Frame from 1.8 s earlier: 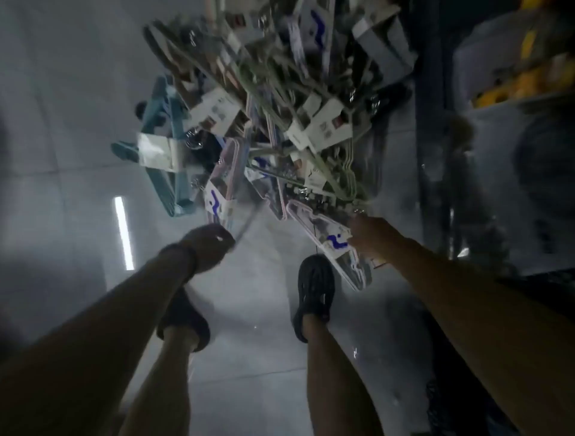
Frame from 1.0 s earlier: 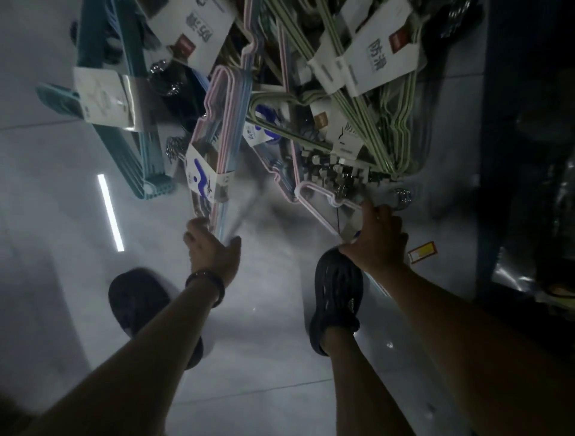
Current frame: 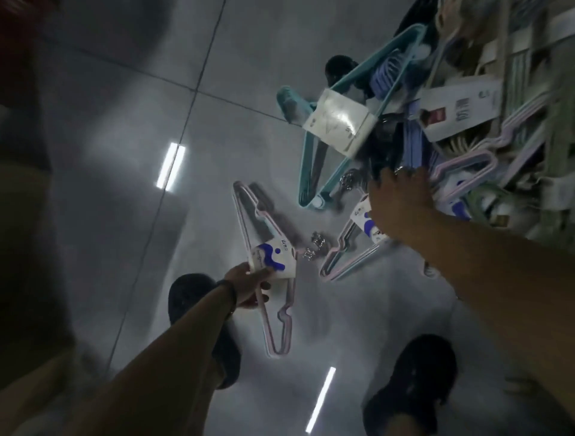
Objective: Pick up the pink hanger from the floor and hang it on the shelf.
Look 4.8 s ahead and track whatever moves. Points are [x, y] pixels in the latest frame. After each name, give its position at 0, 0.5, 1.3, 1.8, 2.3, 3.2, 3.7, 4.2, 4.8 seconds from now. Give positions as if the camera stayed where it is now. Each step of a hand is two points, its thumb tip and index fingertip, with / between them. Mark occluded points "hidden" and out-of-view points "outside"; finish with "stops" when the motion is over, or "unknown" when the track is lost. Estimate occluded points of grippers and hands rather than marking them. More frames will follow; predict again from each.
pink hanger pack: [272, 259] [278, 255] [274, 272] [274, 268] [272, 268] hidden hidden hidden hidden
pink hanger pack: [376, 218] [388, 255] [280, 258] [278, 257] [297, 264] hidden hidden hidden hidden
left hand: [272, 267]/[267, 274] [286, 295]/[288, 291] [265, 281]/[255, 262] [270, 253]/[260, 251] [285, 260]/[275, 257] unknown
right hand: [374, 208]/[379, 180] [378, 236]/[412, 234] [294, 268]/[297, 267] [278, 275]/[287, 265] [304, 297]/[303, 285] unknown

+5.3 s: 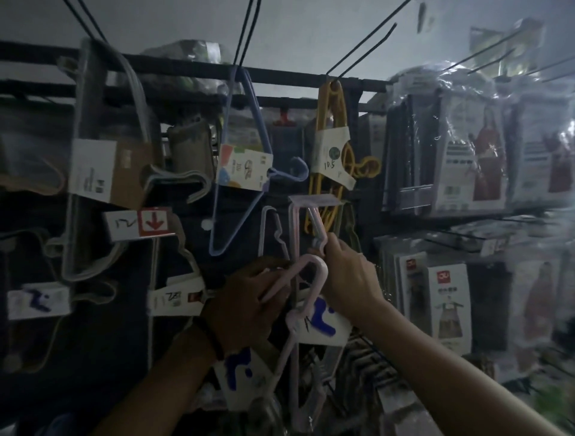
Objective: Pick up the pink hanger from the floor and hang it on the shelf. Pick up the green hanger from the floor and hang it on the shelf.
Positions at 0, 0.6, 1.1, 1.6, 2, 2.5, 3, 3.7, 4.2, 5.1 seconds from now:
pink hanger pack: [247, 373] [248, 361] [268, 349] [305, 330] [316, 321] [297, 296] [285, 290] hidden hidden hidden
pink hanger pack: [321, 321] [287, 291] [278, 282] stops
left hand: [288, 284]/[295, 272] [254, 269]/[264, 269] [257, 264]/[259, 253] [284, 252]/[280, 232] [298, 288]/[291, 245] [283, 293]/[280, 247] [267, 323]/[263, 309] unknown
right hand: [311, 257]/[322, 255] [276, 247]/[283, 239] [286, 256]/[289, 267] [305, 266]/[304, 256] [321, 264]/[318, 235] [296, 245]/[293, 235] [295, 262]/[299, 255] unknown

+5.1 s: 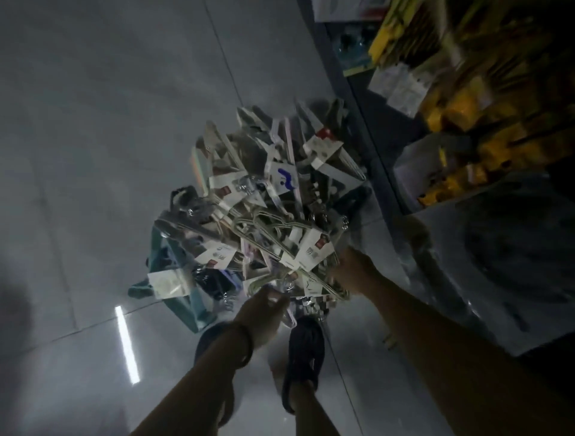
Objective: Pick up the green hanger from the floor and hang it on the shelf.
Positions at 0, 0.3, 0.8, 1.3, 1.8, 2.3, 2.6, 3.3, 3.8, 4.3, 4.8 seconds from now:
green hanger pack: [312, 249] [310, 251] [313, 249] [303, 257] [311, 257] [403, 222] hidden hidden hidden hidden hidden
green hanger pack: [290, 256] [289, 259] [292, 248] [290, 255] [299, 257] [366, 221] hidden hidden hidden hidden hidden
left hand: [289, 296]/[290, 305] [298, 267]/[291, 270] [301, 253]/[290, 258] [294, 257]/[293, 258] [285, 243]/[297, 251] [505, 294]/[404, 236] unknown
right hand: [325, 268]/[332, 266] [328, 258]/[334, 246] [333, 247]/[327, 237] [308, 251]/[306, 244] [323, 254]/[318, 253] [422, 265]/[450, 249] unknown

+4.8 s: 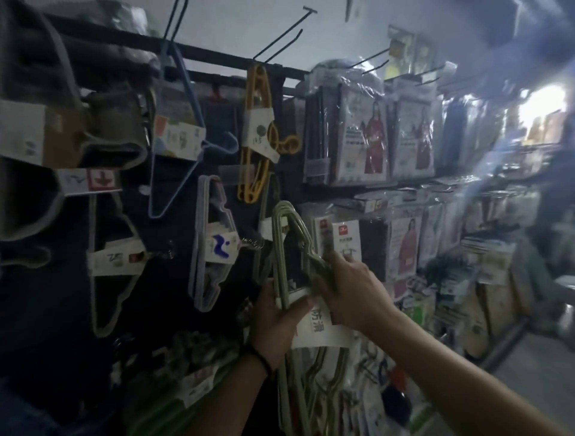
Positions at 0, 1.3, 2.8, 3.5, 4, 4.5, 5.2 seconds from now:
green hanger pack: [314, 322] [332, 242] [291, 218] stops
green hanger pack: [296, 322] [291, 242] [300, 254] [327, 236] [315, 231] [312, 234] [293, 225]
left hand: [310, 302]/[298, 285] [285, 206]/[292, 198] [284, 211]/[288, 213] [307, 220]/[302, 193] [304, 215]/[297, 189] [306, 220]/[298, 195] [292, 234]/[283, 227]
right hand: [314, 272]/[323, 264] [332, 202]/[331, 202] [309, 204]/[306, 212] [332, 207]/[326, 192] [320, 203]/[315, 193] [313, 204]/[307, 202] [298, 207]/[295, 198]

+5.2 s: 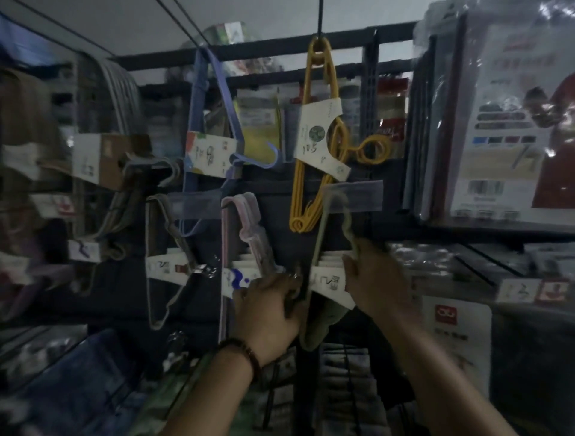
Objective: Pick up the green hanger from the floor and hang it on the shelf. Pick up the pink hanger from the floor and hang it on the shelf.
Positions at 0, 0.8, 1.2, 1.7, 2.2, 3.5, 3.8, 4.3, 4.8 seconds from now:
right hand: [345, 256]/[349, 238] outside unknown

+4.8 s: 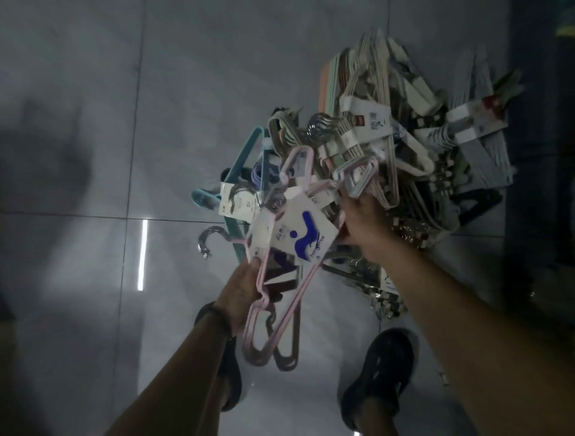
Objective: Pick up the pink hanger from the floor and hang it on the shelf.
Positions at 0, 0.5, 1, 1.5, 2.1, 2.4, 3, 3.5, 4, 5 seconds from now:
pink and blue hanger pack: [274, 256] [285, 255] [301, 244] hidden hidden hidden hidden hidden hidden hidden
pink and blue hanger pack: [303, 234] [298, 251] [323, 248] hidden hidden hidden hidden hidden hidden hidden
left hand: [265, 251]/[283, 257] [301, 278]/[298, 257] [317, 275]/[307, 228] unknown
right hand: [339, 194]/[334, 200] [296, 206]/[299, 190] [342, 247]/[410, 122] unknown

